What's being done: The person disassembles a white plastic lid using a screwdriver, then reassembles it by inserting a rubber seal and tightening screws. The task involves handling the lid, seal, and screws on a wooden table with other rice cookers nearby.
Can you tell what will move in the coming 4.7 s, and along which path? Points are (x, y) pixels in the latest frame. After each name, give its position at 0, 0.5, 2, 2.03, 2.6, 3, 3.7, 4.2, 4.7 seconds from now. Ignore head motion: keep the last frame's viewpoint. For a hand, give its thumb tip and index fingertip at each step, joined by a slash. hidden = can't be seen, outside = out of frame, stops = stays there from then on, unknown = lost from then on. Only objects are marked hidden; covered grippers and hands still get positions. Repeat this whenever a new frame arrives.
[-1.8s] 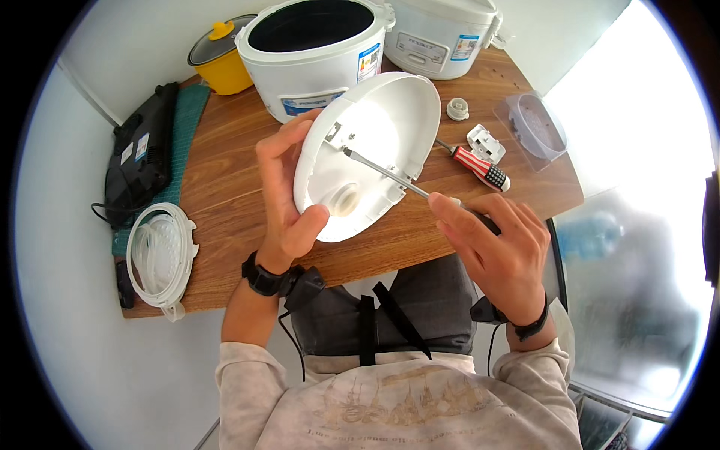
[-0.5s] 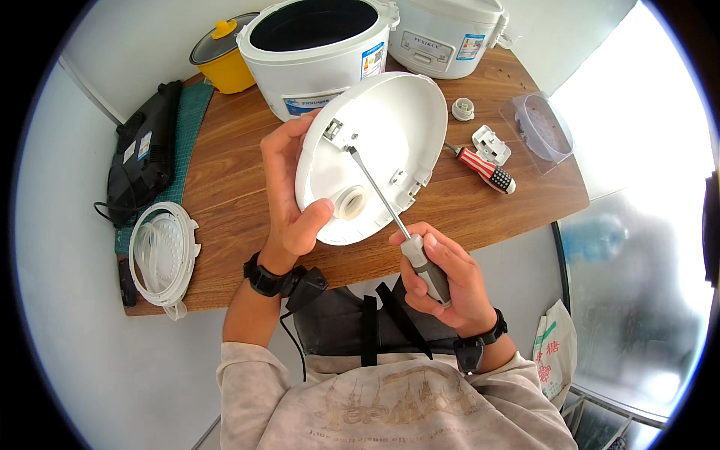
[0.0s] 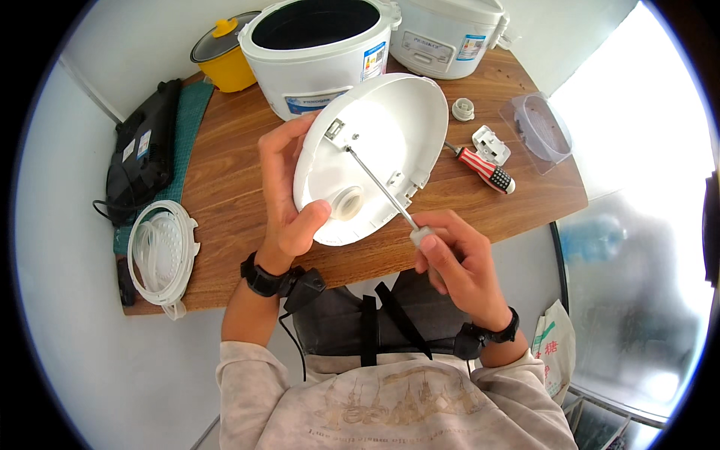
white plastic rice cooker lid: (370, 157) (372, 160) (372, 162) (372, 162) (374, 162) (377, 170) (376, 176) stops
gray-handled long screwdriver: (417, 231) (449, 185) (438, 194) (438, 194) (422, 202) (394, 171) (358, 148) (359, 152) (377, 147)
left hand: (330, 205)/(303, 114) (331, 205)/(304, 111) (330, 196)/(307, 116) (330, 195)/(307, 115) (333, 193)/(307, 110) (334, 180)/(322, 112) (336, 184)/(325, 116) (336, 182)/(326, 116) (336, 175)/(329, 120)
right hand: (423, 239)/(411, 223) (474, 198)/(456, 178) (449, 211)/(444, 187) (449, 210)/(445, 186) (418, 218)/(427, 198) (383, 170)/(395, 163) (369, 163)/(374, 146) (367, 160)/(371, 144) (381, 165)/(381, 150)

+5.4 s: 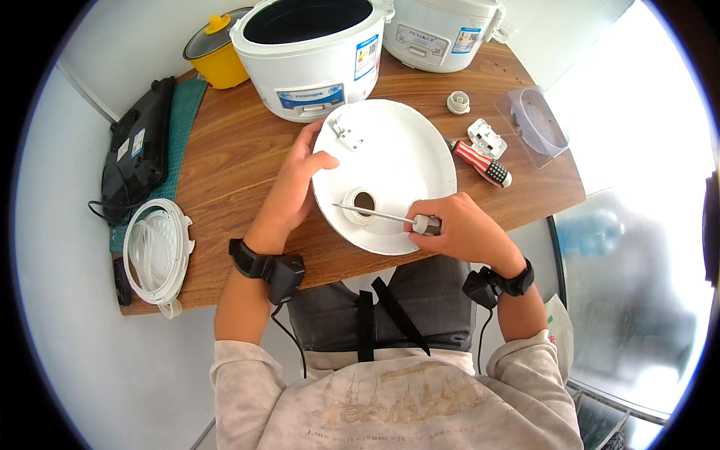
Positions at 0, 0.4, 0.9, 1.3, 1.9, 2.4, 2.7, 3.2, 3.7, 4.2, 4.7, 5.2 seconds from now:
white plastic rice cooker lid: (385, 177) (380, 185) (378, 187) (377, 188) (378, 188) (379, 194) (375, 194) stops
gray-handled long screwdriver: (412, 222) (449, 184) (461, 177) (447, 204) (447, 204) (447, 204) (447, 204) (447, 204) (447, 204) (447, 204) hidden hidden
stars-and-stripes screwdriver: (478, 161) (478, 161) (478, 161) (478, 161) (473, 158) (457, 112) (330, 93) (324, 75) (319, 80) (318, 83) (315, 88) (308, 88)
left hand: (336, 157)/(333, 124) (335, 149)/(335, 133) (345, 155)/(336, 135) (334, 156)/(331, 134) (336, 157)/(337, 134) (339, 161)/(343, 134) (335, 158)/(340, 132) (326, 163)/(338, 136) stops
right hand: (414, 234)/(414, 225) (452, 204)/(455, 175) (454, 184)/(458, 159) (468, 182)/(474, 158) (483, 175)/(493, 156) (478, 80)/(492, 86) (344, 88)/(372, 62) (349, 74)/(371, 65) (340, 89)/(361, 74) (334, 102)/(338, 51) (329, 113)/(338, 66) (340, 111)/(327, 57)

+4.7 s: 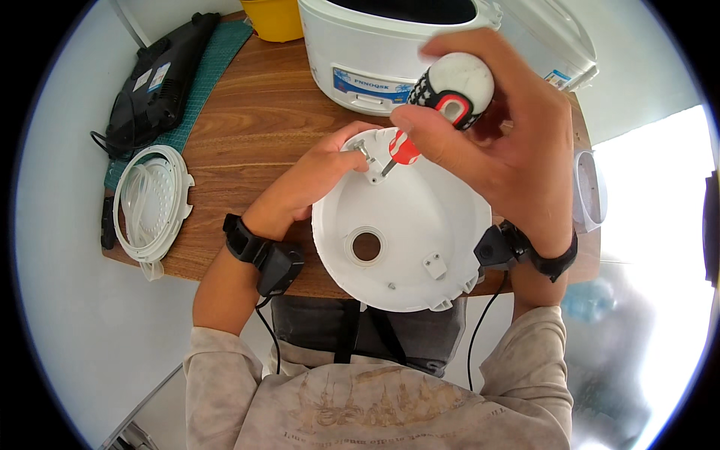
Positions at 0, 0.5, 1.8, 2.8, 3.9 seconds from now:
stars-and-stripes screwdriver: (429, 118) (425, 118) (426, 115) (433, 103) (419, 109)
right hand: (402, 127)/(433, 70) (419, 132)/(430, 57) (426, 115)/(448, 39) (437, 99)/(455, 29) (449, 125)/(453, 51)

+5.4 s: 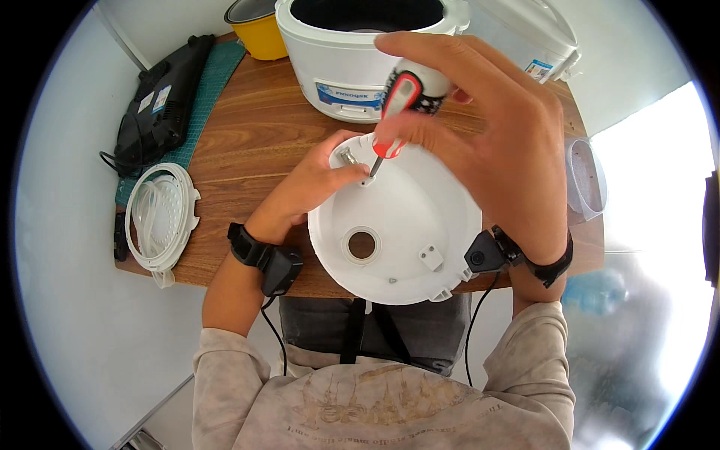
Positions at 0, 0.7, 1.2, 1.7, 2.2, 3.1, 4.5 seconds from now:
stars-and-stripes screwdriver: (399, 110) (388, 118) (432, 122) (455, 125) (471, 98) (517, 113) (408, 171)
small metal screw: hidden hidden (372, 183) (373, 199) (357, 159) hidden (365, 267)
left hand: (369, 169)/(369, 145) (370, 169)/(370, 145) (368, 170)/(368, 146) (357, 149)/(358, 126) (363, 169)/(363, 151) (365, 289)/(378, 272) (362, 164)/(362, 152)
right hand: (409, 125)/(388, 61) (402, 139)/(390, 69) (459, 136)/(434, 65) (473, 111)/(470, 54) (491, 75)/(519, 28) (566, 100)/(577, 54) (399, 173)/(407, 118)

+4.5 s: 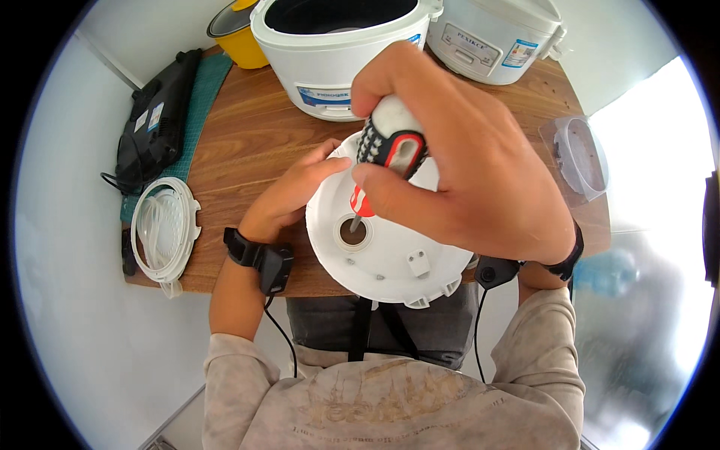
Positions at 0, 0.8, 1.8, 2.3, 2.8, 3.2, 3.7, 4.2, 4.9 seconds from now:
white plastic rice cooker lid: (388, 223) (395, 209) (395, 197) (407, 194) (406, 198) (410, 197) (408, 199) stops
stars-and-stripes screwdriver: (379, 164) (411, 142) hidden hidden (558, 186) (526, 280) (495, 261) (496, 269) (487, 260)
white rubber seal ring: (353, 232) (353, 232) (411, 215) (505, 107) (493, 119) stops
left hand: (352, 161)/(353, 149) (355, 159)/(355, 146) (359, 149)/(368, 141) (363, 148)/(372, 140) (363, 156)/(373, 141) (364, 159)/(374, 137) (361, 148)/(376, 137) (362, 153)/(372, 134) (359, 142)/(377, 136)
right hand: (373, 167)/(371, 112) (432, 132)/(417, 77) (399, 218)/(403, 210) (513, 117)/(512, 110) (544, 144)/(545, 123) (548, 246)/(582, 249) (508, 229)/(540, 230) (517, 241)/(547, 247) (495, 237)/(522, 241)

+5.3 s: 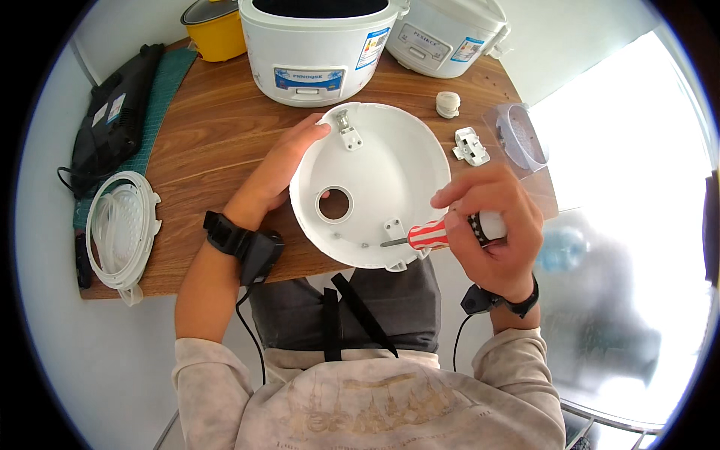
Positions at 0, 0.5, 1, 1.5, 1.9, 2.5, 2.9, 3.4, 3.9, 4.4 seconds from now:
white plastic rice cooker lid: (370, 186) (370, 187) (370, 187) (369, 185) (369, 179) (369, 179) (366, 168) stops
stars-and-stripes screwdriver: (446, 232) (483, 230) (464, 225) (439, 225) (454, 215) (464, 213) (462, 195) (448, 195) (457, 192) (454, 184)
left hand: (329, 124)/(343, 121) (330, 126)/(345, 123) (328, 126)/(343, 123) (326, 125)/(342, 122) (327, 134)/(338, 116) (325, 131)/(337, 117) (318, 127)/(328, 111) (314, 123)/(324, 107) (316, 125)/(329, 111) (319, 124)/(328, 105)
right hand: (457, 212)/(470, 209) (497, 213)/(519, 221) (475, 211)/(494, 219) (435, 223)/(461, 227) (444, 216)/(471, 202) (467, 215)/(496, 195) (466, 200)/(488, 184) (456, 214)/(464, 187) (461, 198)/(487, 158) (465, 186)/(486, 152)

